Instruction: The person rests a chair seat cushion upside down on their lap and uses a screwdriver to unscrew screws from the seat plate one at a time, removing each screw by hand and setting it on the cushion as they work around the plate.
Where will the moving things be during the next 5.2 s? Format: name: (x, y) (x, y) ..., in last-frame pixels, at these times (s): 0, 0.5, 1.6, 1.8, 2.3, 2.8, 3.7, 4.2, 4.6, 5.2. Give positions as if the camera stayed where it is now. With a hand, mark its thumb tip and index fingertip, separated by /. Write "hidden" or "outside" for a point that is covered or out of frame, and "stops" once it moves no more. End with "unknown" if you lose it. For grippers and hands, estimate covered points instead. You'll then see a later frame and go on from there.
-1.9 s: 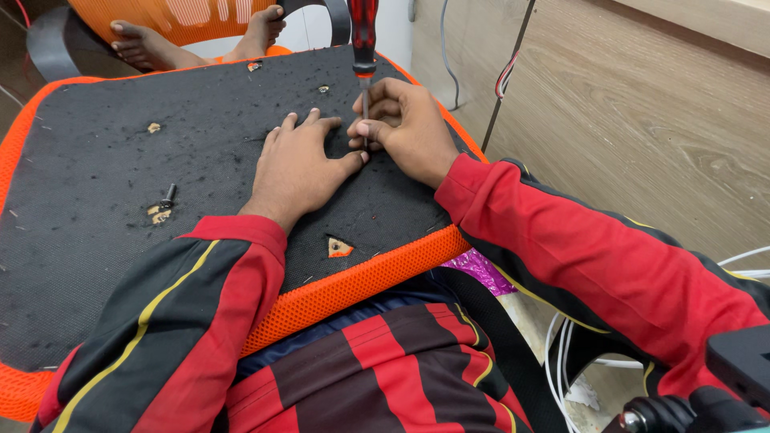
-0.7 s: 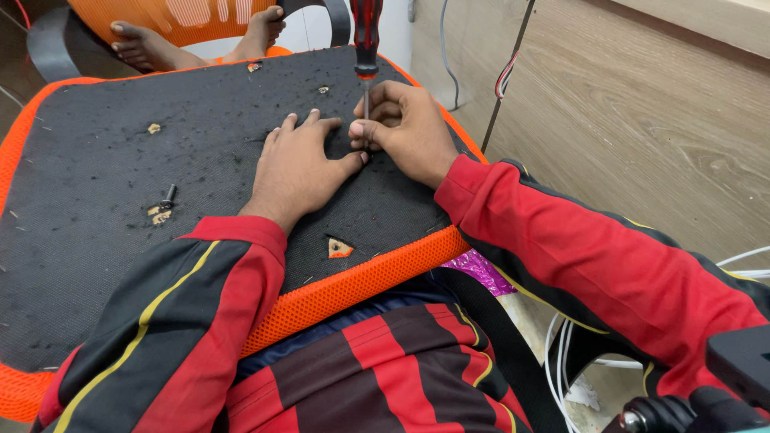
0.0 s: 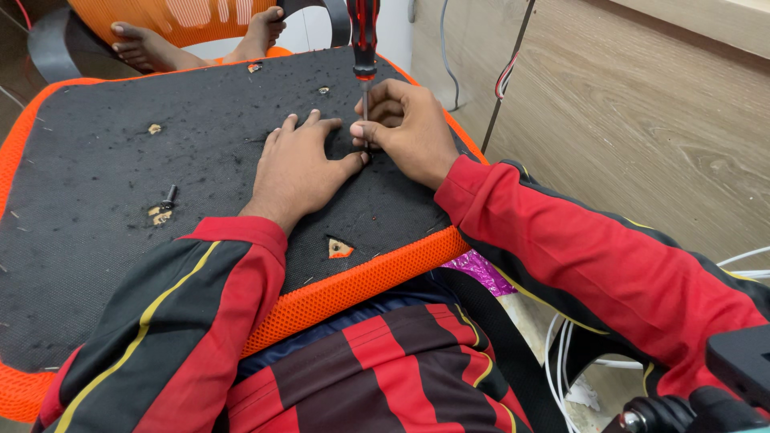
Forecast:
red and black screwdriver: (365, 64) (362, 62) (363, 66) (365, 67) (352, 72) (330, 72) (373, 67) (382, 64) (361, 66) (356, 63)

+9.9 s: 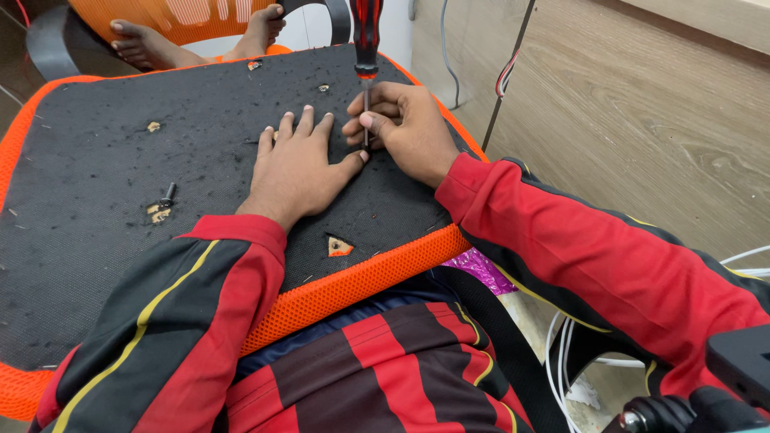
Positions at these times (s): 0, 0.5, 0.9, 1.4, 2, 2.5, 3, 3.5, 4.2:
red and black screwdriver: (367, 63) (369, 64) (364, 63) (349, 70) (373, 64) (386, 62) (395, 61) stops
left hand: (360, 158)/(325, 113) (360, 158)/(325, 113) (359, 160)/(325, 114) (360, 161)/(326, 115) (359, 159)/(325, 115) (359, 164)/(324, 120) (255, 229)/(247, 167) (202, 219)/(197, 171) (166, 204)/(176, 180)
right hand: (365, 116)/(355, 112) (362, 121)/(360, 112) (361, 124)/(359, 114) (357, 128)/(351, 116) (362, 121)/(360, 112) (369, 115)/(369, 106) (379, 113)/(377, 106) stops

